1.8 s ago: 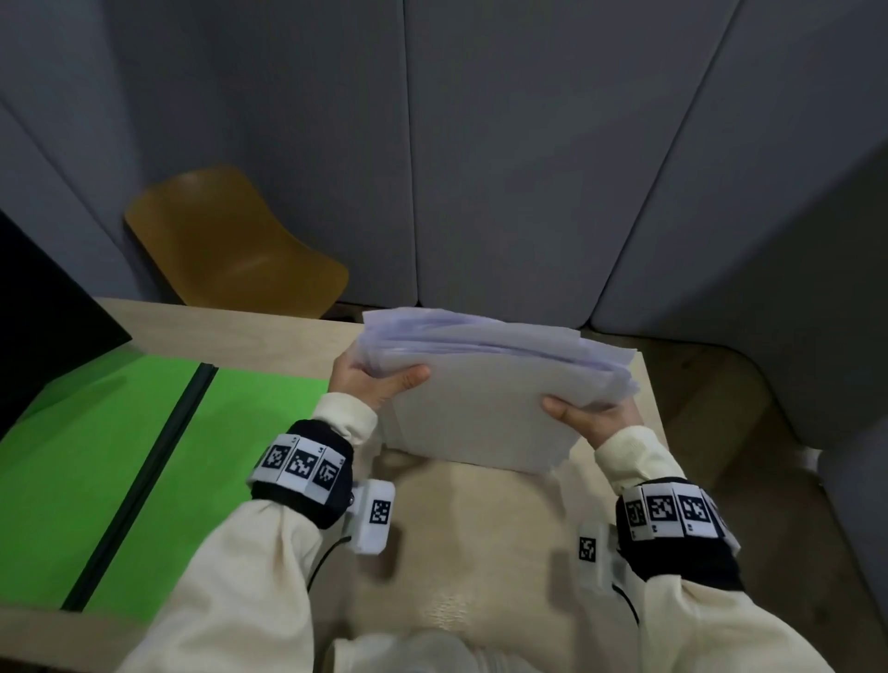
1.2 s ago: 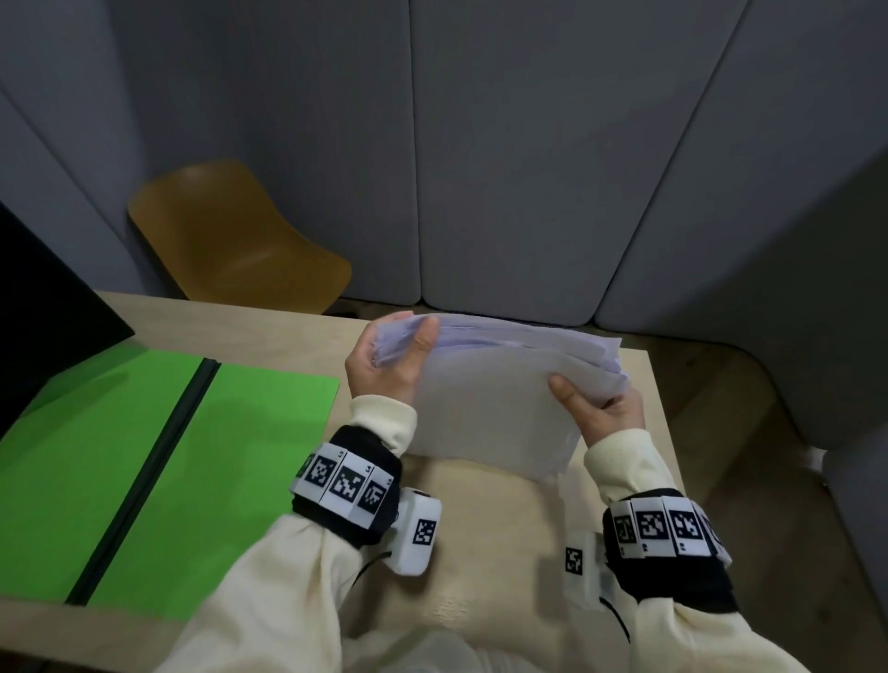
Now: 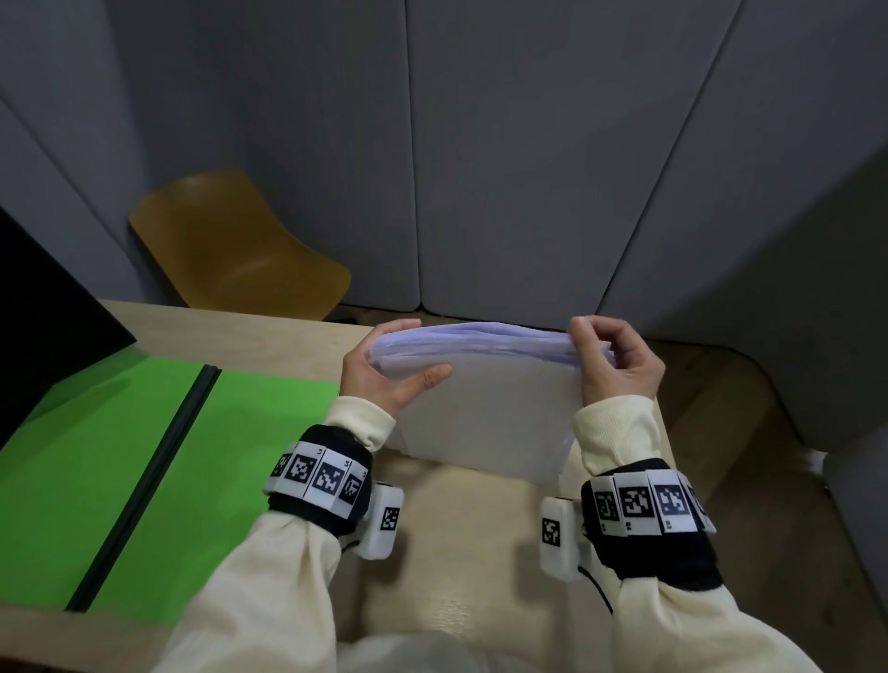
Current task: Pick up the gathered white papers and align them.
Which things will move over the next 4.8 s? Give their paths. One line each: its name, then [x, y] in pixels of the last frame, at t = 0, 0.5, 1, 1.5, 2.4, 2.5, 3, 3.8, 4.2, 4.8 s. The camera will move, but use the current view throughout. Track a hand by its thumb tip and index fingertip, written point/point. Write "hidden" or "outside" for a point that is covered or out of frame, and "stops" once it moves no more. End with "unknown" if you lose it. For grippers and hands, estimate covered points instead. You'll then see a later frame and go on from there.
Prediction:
stack of white papers: [488, 398] [488, 400] [481, 396] [485, 381] [490, 423] [482, 411] [455, 397] [494, 377] [491, 410] [489, 420]
left hand: [445, 367]/[421, 324] [444, 366]/[425, 348] [417, 348]/[403, 382] [420, 329]/[427, 335] [485, 361]/[465, 357] [462, 347]/[446, 346] [360, 323]/[361, 296] [378, 398]/[368, 378] [399, 405]/[392, 396] [417, 388]/[388, 368]
right hand: [579, 319]/[578, 320] [547, 380]/[556, 384] [539, 375]/[546, 358] [550, 354]/[550, 343] [522, 350]/[524, 348] [543, 364]/[536, 358] [599, 432]/[585, 416] [595, 411]/[600, 408] [579, 422]/[590, 414] [603, 376]/[609, 375]

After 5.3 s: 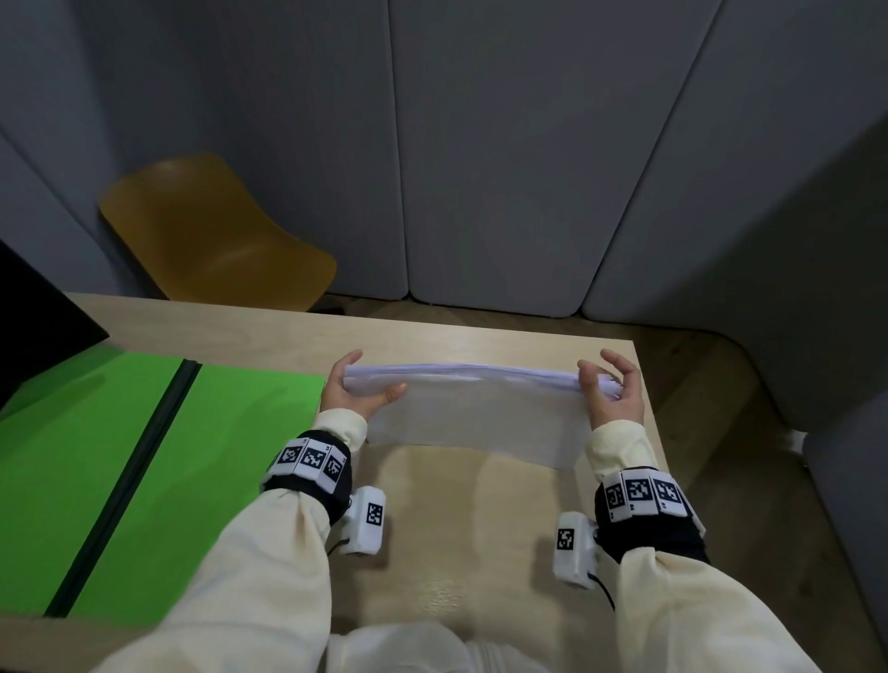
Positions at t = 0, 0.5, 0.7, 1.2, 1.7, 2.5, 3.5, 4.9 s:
stack of white papers: [479, 411] [479, 411] [476, 412] [468, 421] [467, 431] [478, 406] [490, 402] [481, 408]
left hand: [408, 384]/[368, 353] [398, 399]/[389, 384] [395, 392]/[390, 386] [395, 413]/[384, 381] [425, 399]/[432, 386] [435, 385]/[429, 358] [438, 364]/[429, 348] [435, 423]/[408, 412]
right hand: [581, 363]/[600, 352] [569, 399]/[577, 382] [573, 393]/[572, 388] [571, 400]/[562, 371] [521, 398]/[515, 391] [531, 392]/[543, 377] [547, 361]/[537, 367] [513, 428]/[536, 424]

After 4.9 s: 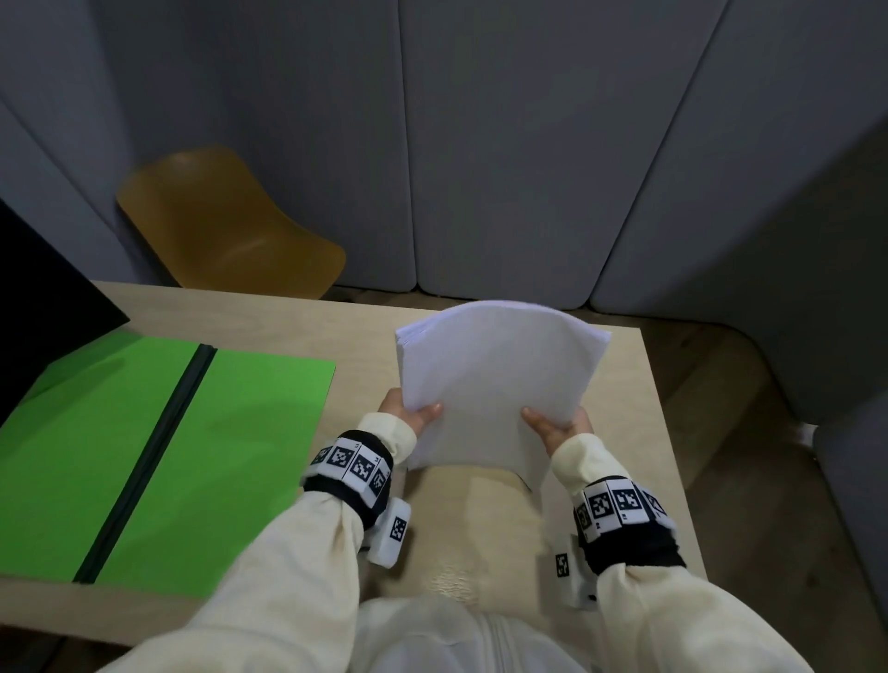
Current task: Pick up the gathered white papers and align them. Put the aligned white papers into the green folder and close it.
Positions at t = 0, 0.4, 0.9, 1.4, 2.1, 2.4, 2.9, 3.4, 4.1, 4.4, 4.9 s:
stack of white papers: [488, 390] [492, 391] [491, 384] [488, 406] [473, 496] [468, 505] [448, 498] [490, 481] [495, 479] [474, 469] [463, 468]
green folder with black spine: [153, 455] [153, 455] [153, 455] [153, 455] [153, 455] [136, 452] [154, 455] [178, 453] [390, 463] [395, 458] [393, 455]
left hand: [444, 404]/[418, 393] [440, 419]/[419, 397] [458, 384]/[425, 370] [444, 409]/[415, 399] [314, 491]/[324, 482] [182, 487]/[189, 470] [158, 472]/[159, 470] [185, 469]/[182, 472] [374, 471]/[386, 464] [380, 471]/[392, 461] [366, 450]/[364, 450]
right hand: [520, 409]/[543, 406] [522, 422]/[546, 411] [535, 378]/[549, 369] [522, 415]/[539, 413] [508, 481]/[524, 473] [504, 500]/[527, 498] [478, 502]/[491, 501] [522, 484]/[543, 483] [535, 469]/[552, 464] [516, 457]/[530, 452] [496, 459]/[513, 456]

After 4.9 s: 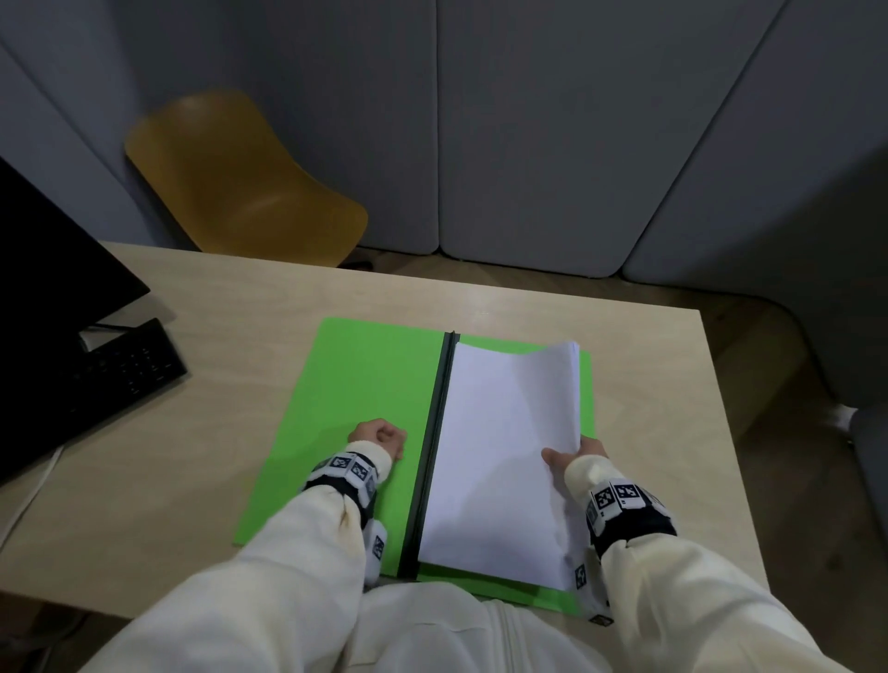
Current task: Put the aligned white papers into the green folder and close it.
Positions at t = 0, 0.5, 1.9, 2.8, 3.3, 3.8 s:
stack of white papers: [504, 457] [506, 455] [571, 517] hidden hidden hidden
green folder with black spine: [433, 444] [433, 444] [484, 468] [486, 453] [424, 434] [421, 432]
left hand: [404, 437]/[403, 439] [320, 477]/[252, 470] [426, 461]/[428, 460] [394, 465]/[399, 464] [340, 445]/[335, 436] [337, 453]/[340, 448]
right hand: [542, 451]/[558, 447] [560, 463]/[584, 451] [527, 453]/[534, 439] [559, 506]/[564, 485] [492, 492]/[498, 469] [494, 491]/[491, 463]

